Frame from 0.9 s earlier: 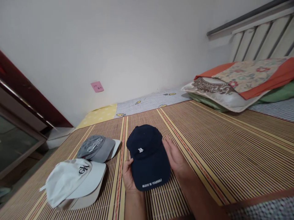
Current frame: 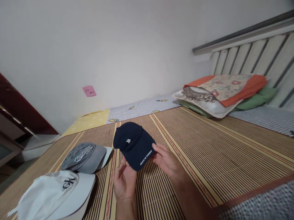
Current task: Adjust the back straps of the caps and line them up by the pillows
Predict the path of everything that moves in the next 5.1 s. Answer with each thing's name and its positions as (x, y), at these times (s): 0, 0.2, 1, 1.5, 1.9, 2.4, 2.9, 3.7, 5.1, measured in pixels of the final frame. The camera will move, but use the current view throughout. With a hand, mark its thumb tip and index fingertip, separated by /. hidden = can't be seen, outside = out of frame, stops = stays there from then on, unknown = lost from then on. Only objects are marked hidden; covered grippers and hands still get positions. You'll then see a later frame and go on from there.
navy baseball cap: (134, 145) (150, 131) (175, 125) (176, 116) (176, 116) (177, 123) (176, 122) stops
left hand: (122, 163)/(125, 151) (130, 162)/(131, 152) (137, 162)/(137, 154) (139, 161)/(139, 155) (141, 162)/(141, 154) stops
right hand: (152, 143)/(150, 146) (168, 133)/(166, 133) (189, 125)/(188, 126) (187, 118)/(186, 119) (187, 117)/(186, 118) (190, 126)/(189, 127) (190, 126)/(189, 127) stops

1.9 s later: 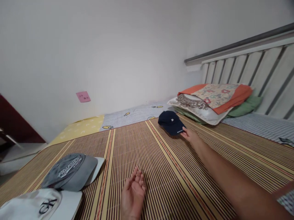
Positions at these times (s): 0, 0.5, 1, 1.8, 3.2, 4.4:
navy baseball cap: (171, 123) (173, 130) (172, 130) (171, 129) (171, 128) hidden
right hand: (183, 124)/(182, 125) (186, 134)/(185, 135) (186, 134)/(185, 134) stops

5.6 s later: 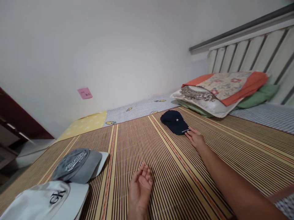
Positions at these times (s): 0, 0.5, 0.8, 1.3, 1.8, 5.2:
gray cap with white lettering: (77, 166) (77, 166) (77, 166) (77, 166) (77, 166) (66, 165)
left hand: (142, 170)/(142, 163) (142, 169)/(143, 163) (141, 170)/(143, 163) (143, 170)/(144, 163) (143, 169)/(143, 163) (70, 162)/(75, 161)
right hand: (189, 128)/(188, 127) (189, 129)/(190, 127) (190, 129)/(191, 128) (189, 127)/(189, 127) (187, 130)/(188, 128) (146, 167)/(146, 170)

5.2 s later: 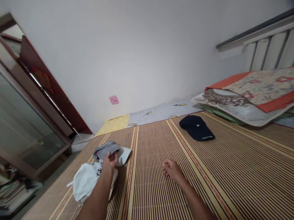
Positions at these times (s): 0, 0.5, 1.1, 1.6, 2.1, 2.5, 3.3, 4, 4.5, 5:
gray cap with white lettering: (107, 150) (100, 139) (131, 139) (146, 150) (154, 154) (160, 155) (164, 160) (164, 162) (163, 163) (165, 165)
left hand: (108, 149)/(111, 149) (100, 142)/(102, 141) (125, 151)/(122, 142) (141, 162)/(138, 153) (149, 165)/(147, 154) (155, 166)/(151, 155) (158, 168)/(155, 157) (156, 167)/(153, 156) stops
right hand: (162, 164)/(162, 166) (162, 164)/(163, 167) (161, 162)/(163, 166) (164, 155)/(163, 162) (172, 148)/(165, 154) (170, 152)/(167, 150) (176, 155)/(172, 151) (176, 158)/(172, 152) (177, 160)/(172, 152) (179, 161)/(173, 154)

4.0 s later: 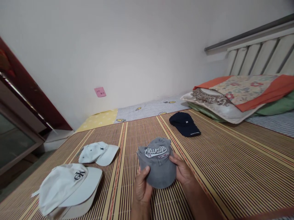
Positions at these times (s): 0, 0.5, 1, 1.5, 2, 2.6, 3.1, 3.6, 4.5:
gray cap with white lettering: (157, 161) (157, 163) (159, 165) (160, 171) (159, 172) (164, 178) (163, 178) (163, 178) (162, 180)
left hand: (147, 166)/(144, 154) (147, 167)/(144, 154) (147, 167)/(144, 154) (145, 168)/(144, 158) (145, 169)/(143, 157) (147, 170)/(145, 155) (144, 169)/(142, 155) (140, 164)/(143, 158) (143, 164)/(145, 157)
right hand: (169, 156)/(164, 149) (170, 157)/(165, 149) (172, 158)/(166, 152) (172, 161)/(165, 153) (172, 159)/(165, 153) (173, 158)/(166, 153) (176, 151)/(170, 149) (175, 149)/(170, 146) (171, 148)/(167, 145)

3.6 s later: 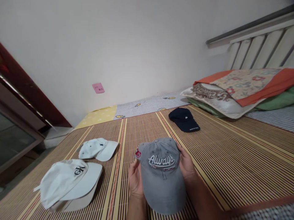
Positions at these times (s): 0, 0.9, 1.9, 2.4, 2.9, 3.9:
gray cap with white lettering: (162, 172) (161, 174) (161, 179) (159, 180) (157, 180) (161, 173)
left hand: (139, 159)/(141, 153) (142, 159)/(144, 153) (143, 161)/(148, 156) unknown
right hand: (174, 144)/(169, 142) (171, 144)/(166, 140) (168, 151)/(165, 149) (170, 153)/(167, 148) (166, 158)/(164, 148) (173, 143)/(170, 142)

